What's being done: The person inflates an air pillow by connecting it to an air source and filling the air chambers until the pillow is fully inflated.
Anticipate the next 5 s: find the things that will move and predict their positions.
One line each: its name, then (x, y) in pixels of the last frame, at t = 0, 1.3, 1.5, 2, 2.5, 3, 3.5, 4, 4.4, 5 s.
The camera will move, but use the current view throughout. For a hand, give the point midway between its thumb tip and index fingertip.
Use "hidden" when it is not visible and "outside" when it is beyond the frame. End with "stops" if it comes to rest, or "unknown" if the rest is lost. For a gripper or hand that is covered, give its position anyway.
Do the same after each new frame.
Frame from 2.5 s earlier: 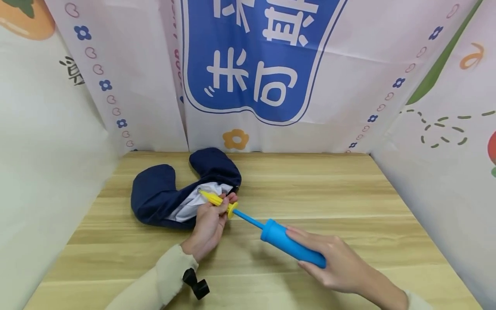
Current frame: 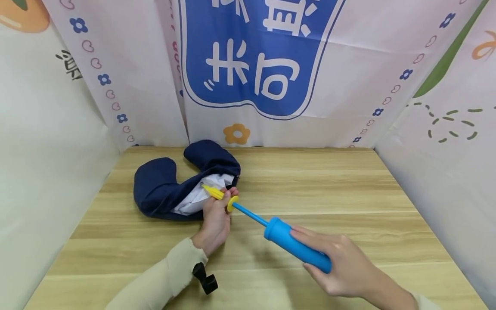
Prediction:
blue hand pump with yellow nozzle: (276, 231) (252, 220) (242, 215) (276, 224) (246, 212) (273, 224) (246, 214) (277, 224) (257, 217) (271, 225)
right hand: (288, 246) (262, 234) (248, 225) (290, 238) (252, 223) (285, 238) (252, 226) (290, 237) (263, 229) (282, 236)

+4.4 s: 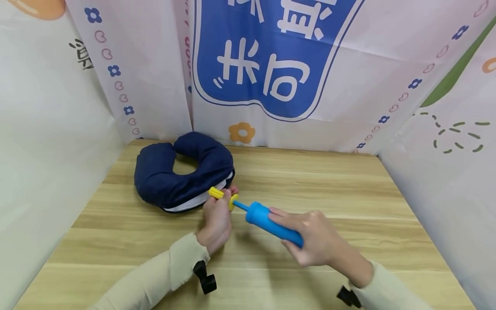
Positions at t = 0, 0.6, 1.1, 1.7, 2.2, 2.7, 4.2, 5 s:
navy U-shaped inflatable neck pillow: (184, 176) (184, 176) (184, 176) (182, 173) (182, 171) (182, 169) (177, 171) (197, 180)
blue hand pump with yellow nozzle: (261, 217) (271, 224) (247, 216) (253, 214) (252, 217) (249, 212) (314, 194) (318, 185)
left hand: (221, 190) (221, 186) (224, 187) (202, 187) (195, 180) (194, 179) (177, 180) (207, 191)
right hand: (268, 229) (286, 237) (252, 223) (248, 216) (245, 214) (232, 201) (279, 181) (291, 181)

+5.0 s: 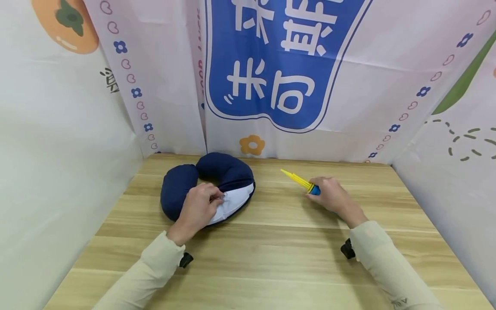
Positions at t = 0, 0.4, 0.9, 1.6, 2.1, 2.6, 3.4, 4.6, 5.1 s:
blue hand pump with yellow nozzle: (319, 190) (321, 194) (322, 193) (331, 192) stops
right hand: (300, 190) (297, 192) (298, 189) (277, 185) (241, 203) (232, 206) (226, 207) stops

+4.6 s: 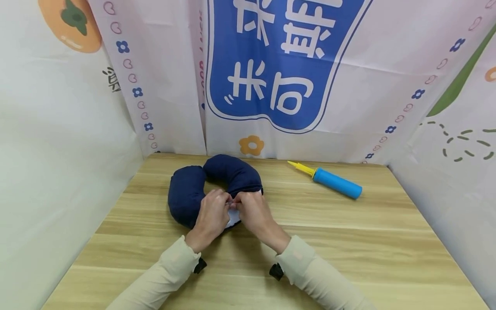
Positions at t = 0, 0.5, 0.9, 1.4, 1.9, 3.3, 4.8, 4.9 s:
navy U-shaped inflatable neck pillow: (215, 191) (215, 192) (215, 191) (215, 190) (215, 194) (235, 189) (242, 191) (242, 190)
left hand: (224, 203) (222, 198) (222, 196) (227, 199) (233, 213) (206, 201) (238, 231) (237, 229)
right hand: (227, 203) (227, 205) (228, 205) (235, 204) (251, 202) (259, 212) (238, 231) (238, 227)

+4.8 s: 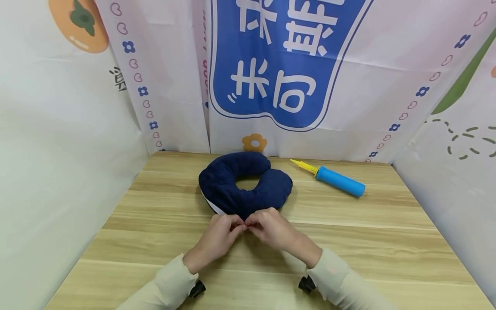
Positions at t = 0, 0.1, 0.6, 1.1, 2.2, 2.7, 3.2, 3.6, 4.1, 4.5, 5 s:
left hand: (240, 227) (239, 225) (238, 217) (229, 215) (224, 218) (228, 220) (223, 218) (221, 215) (227, 222) (221, 221) (224, 217)
right hand: (240, 227) (241, 224) (241, 213) (245, 211) (250, 212) (237, 213) (242, 212) (246, 213) (237, 214) (239, 213) (241, 214)

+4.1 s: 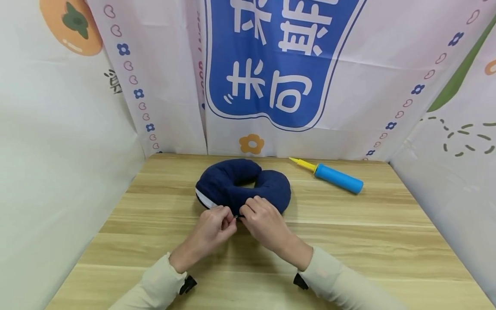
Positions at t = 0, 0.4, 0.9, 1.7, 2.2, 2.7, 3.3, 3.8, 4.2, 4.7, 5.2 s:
navy U-shaped inflatable neck pillow: (242, 189) (240, 190) (242, 190) (243, 188) (244, 189) (245, 188) (245, 190) (250, 189) (250, 188) (251, 192) (250, 196)
left hand: (225, 224) (218, 223) (221, 218) (221, 216) (213, 213) (212, 215) (201, 211) (209, 213) (198, 209) (197, 214) (194, 196)
right hand: (234, 216) (236, 214) (239, 215) (237, 213) (239, 213) (233, 213) (241, 212) (232, 209) (240, 208) (241, 220) (279, 201)

